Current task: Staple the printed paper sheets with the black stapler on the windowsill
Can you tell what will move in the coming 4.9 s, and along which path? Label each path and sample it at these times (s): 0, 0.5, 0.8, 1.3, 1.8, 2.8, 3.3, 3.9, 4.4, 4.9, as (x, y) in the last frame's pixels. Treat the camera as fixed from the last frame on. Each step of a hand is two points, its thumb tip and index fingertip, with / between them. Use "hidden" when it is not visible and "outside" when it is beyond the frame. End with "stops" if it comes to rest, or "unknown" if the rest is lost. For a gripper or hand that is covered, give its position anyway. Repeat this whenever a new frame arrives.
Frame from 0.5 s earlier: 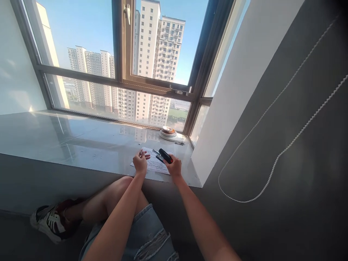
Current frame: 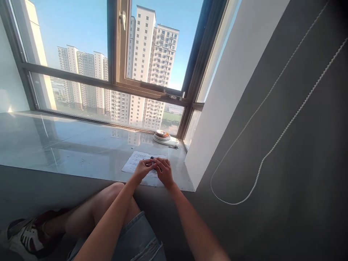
left hand: (157, 164)/(157, 162) (144, 153)/(147, 158) (135, 154)/(137, 153) (131, 154)/(134, 149) (129, 152)/(131, 152) (145, 162)/(149, 160) (146, 161)/(149, 160) (144, 160)/(148, 159) stops
right hand: (156, 166)/(153, 160) (176, 155)/(174, 153) (177, 159)/(175, 160) (177, 160)/(175, 159) (157, 161)/(156, 158) (154, 166)/(154, 159) stops

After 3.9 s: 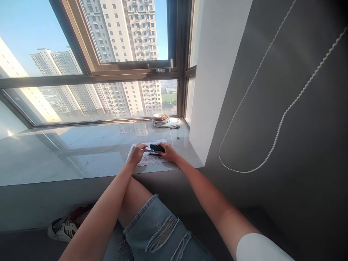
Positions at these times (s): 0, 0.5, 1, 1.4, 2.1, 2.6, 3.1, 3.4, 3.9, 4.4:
black stapler: (157, 149) (156, 149) (157, 150) (157, 150) (157, 150) (157, 149) (158, 154) (158, 155) (173, 150) (175, 151)
left hand: (146, 149)/(149, 147) (144, 150)/(146, 150) (146, 150)/(147, 149) (146, 150)/(148, 150) (147, 151)/(148, 148) (148, 157)/(151, 145) (140, 152)/(139, 151) (136, 154)/(132, 153) (136, 153)/(132, 153) (136, 147)/(139, 148)
right hand: (157, 152)/(156, 146) (157, 152)/(156, 146) (157, 152)/(156, 146) (157, 152)/(156, 146) (157, 152)/(156, 146) (156, 153)/(155, 147) (157, 157)/(156, 150) (157, 157)/(156, 151) (173, 144)/(173, 146) (167, 142)/(169, 137)

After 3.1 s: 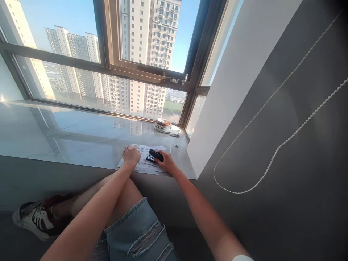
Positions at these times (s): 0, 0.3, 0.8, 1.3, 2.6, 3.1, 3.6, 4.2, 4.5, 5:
black stapler: (156, 156) (155, 157) (170, 156) (171, 157) (171, 157) (157, 153) (166, 147) (163, 144) (160, 145) (158, 146)
printed paper sheets: (144, 159) (144, 159) (144, 159) (144, 159) (144, 159) (144, 159) (141, 151) stops
left hand: (138, 151)/(137, 149) (133, 151)/(129, 150) (135, 150)/(129, 150) (137, 144)/(139, 146) (133, 149)/(133, 150) (124, 151)/(119, 151) (123, 148)/(122, 144) (122, 145)/(125, 144) stops
right hand: (154, 159)/(155, 152) (154, 159)/(155, 153) (172, 150)/(172, 152) (166, 146)/(168, 142) (153, 145)/(153, 141) (157, 155)/(157, 151) (165, 147)/(165, 143) (160, 140)/(161, 139) (159, 142)/(156, 138) (158, 143)/(153, 140)

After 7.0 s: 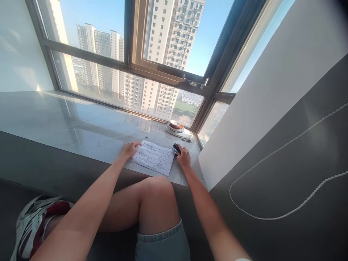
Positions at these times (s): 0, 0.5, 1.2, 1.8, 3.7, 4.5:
black stapler: (177, 149) (160, 152) (161, 153) (155, 149) (166, 152) (166, 152)
left hand: (137, 145)/(141, 146) (140, 150)/(141, 148) (146, 145)/(150, 145) (143, 143)/(147, 144) (156, 147)/(149, 155) (147, 139)/(148, 141)
right hand: (179, 152)/(178, 144) (161, 154)/(160, 146) (171, 149)/(167, 150) (160, 155)/(154, 151) (183, 143)/(182, 147) (171, 144)/(166, 147)

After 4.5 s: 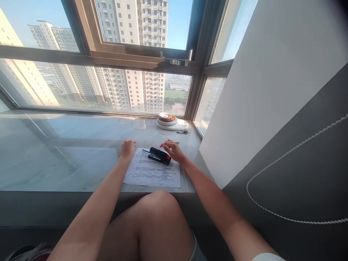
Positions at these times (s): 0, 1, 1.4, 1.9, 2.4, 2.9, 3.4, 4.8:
black stapler: (159, 156) (159, 156) (158, 155) (159, 154) (159, 154) (159, 154) (160, 153) (176, 162)
small strip of staples: hidden (133, 141) (145, 147) hidden hidden hidden hidden hidden
left hand: (135, 143)/(137, 145) (135, 140)/(136, 138) (147, 147)/(148, 147) (151, 153)/(152, 151) (151, 153)/(151, 151) (151, 154)/(151, 151) (147, 148)/(147, 149) (129, 137)/(133, 142)
right hand: (163, 146)/(159, 149) (163, 146)/(162, 150) (158, 160)/(157, 151) (159, 159)/(157, 151) (159, 159)/(157, 151) (158, 159)/(157, 151) (160, 156)/(157, 150) (181, 149)/(177, 151)

